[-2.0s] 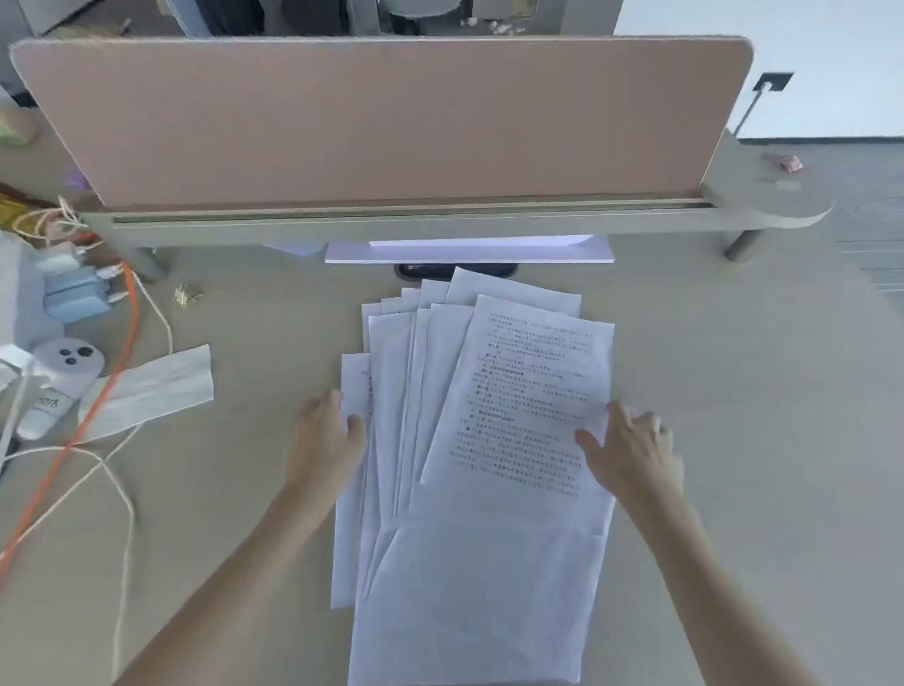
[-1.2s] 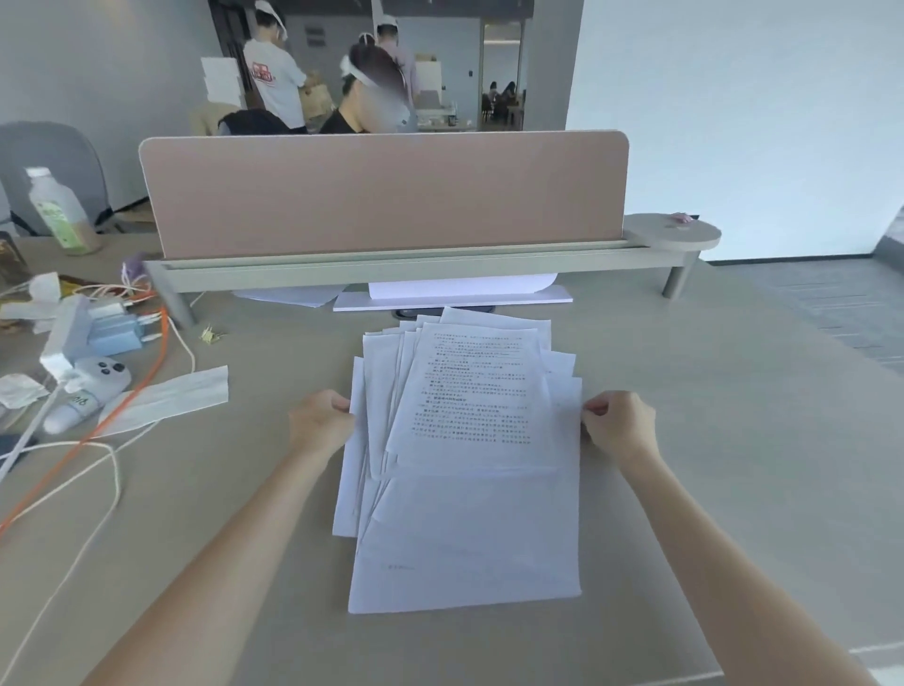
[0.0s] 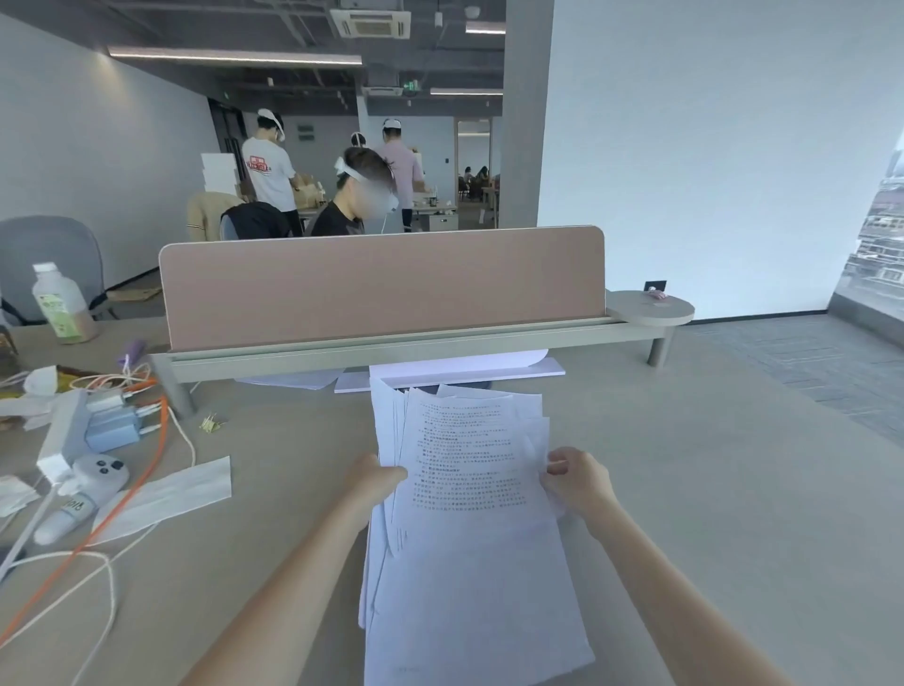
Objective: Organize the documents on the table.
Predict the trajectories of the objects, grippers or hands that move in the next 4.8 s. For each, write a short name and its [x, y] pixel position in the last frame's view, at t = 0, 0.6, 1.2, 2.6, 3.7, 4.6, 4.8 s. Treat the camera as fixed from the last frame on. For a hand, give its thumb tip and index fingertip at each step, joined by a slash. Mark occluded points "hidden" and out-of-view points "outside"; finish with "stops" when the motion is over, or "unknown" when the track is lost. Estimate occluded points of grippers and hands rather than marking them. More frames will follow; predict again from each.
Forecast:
stack of white printed documents: [469, 516] [461, 514] [445, 430] [465, 367] [476, 376] [477, 405] [478, 406]
left hand: [401, 473]/[392, 471] [412, 475]/[409, 453] [390, 402]/[392, 376] [428, 360]/[417, 341] [433, 369]/[431, 358] [436, 391]/[438, 385] [447, 409]/[447, 395]
right hand: [546, 478]/[544, 465] [537, 466]/[542, 480] [522, 403]/[517, 388] [533, 363]/[543, 329] [524, 377]/[541, 349] [539, 324]/[564, 273] [523, 385]/[529, 363]

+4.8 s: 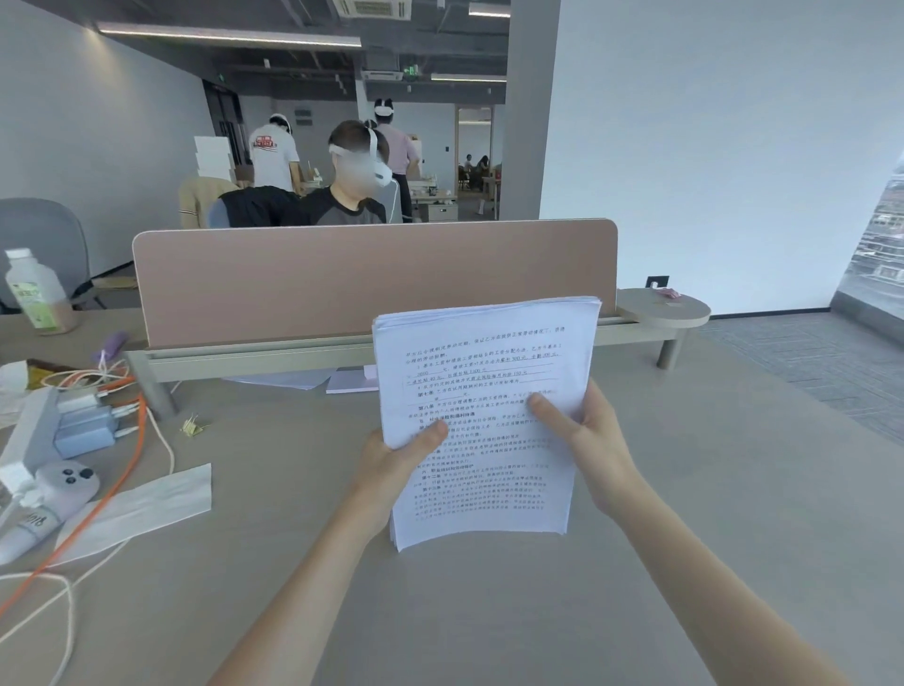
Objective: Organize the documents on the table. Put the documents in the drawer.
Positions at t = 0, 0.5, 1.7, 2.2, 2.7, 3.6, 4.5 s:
stack of white printed documents: [483, 420] [486, 408] [791, 602] outside outside outside outside
left hand: [448, 423]/[449, 407] [456, 434]/[458, 431] [735, 590]/[761, 602] outside outside outside outside
right hand: [533, 398]/[540, 372] [538, 414]/[545, 409] outside outside outside outside outside

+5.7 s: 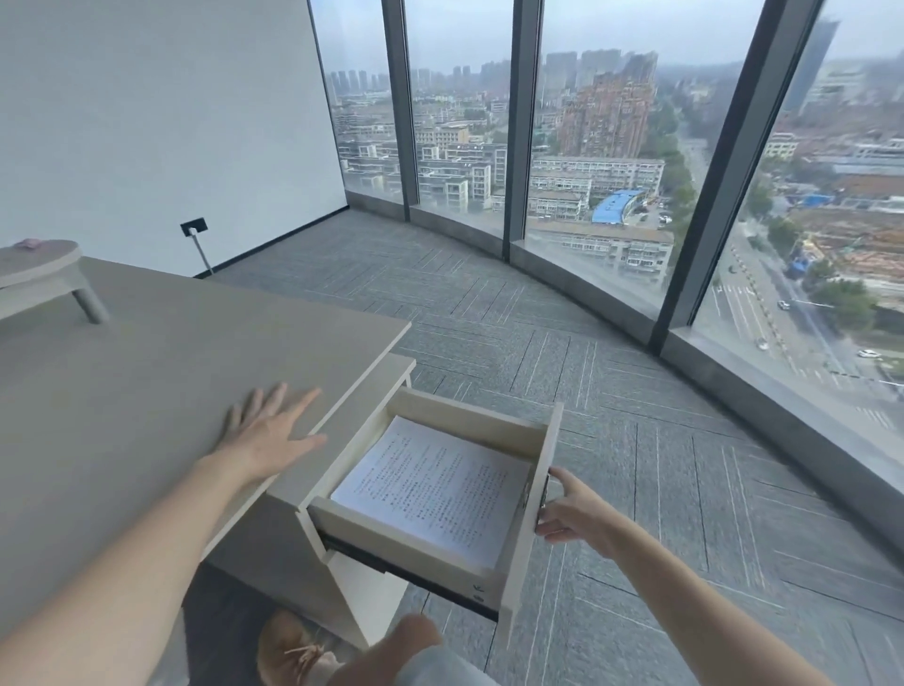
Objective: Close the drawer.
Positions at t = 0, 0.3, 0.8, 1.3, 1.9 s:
light gray wooden drawer: [452, 502] [433, 500] [399, 482] [376, 473] [359, 458]
right hand: [541, 520]/[544, 471] [498, 507]/[504, 457] [435, 486]/[453, 443] [390, 468]/[413, 430] [365, 458]/[372, 435]

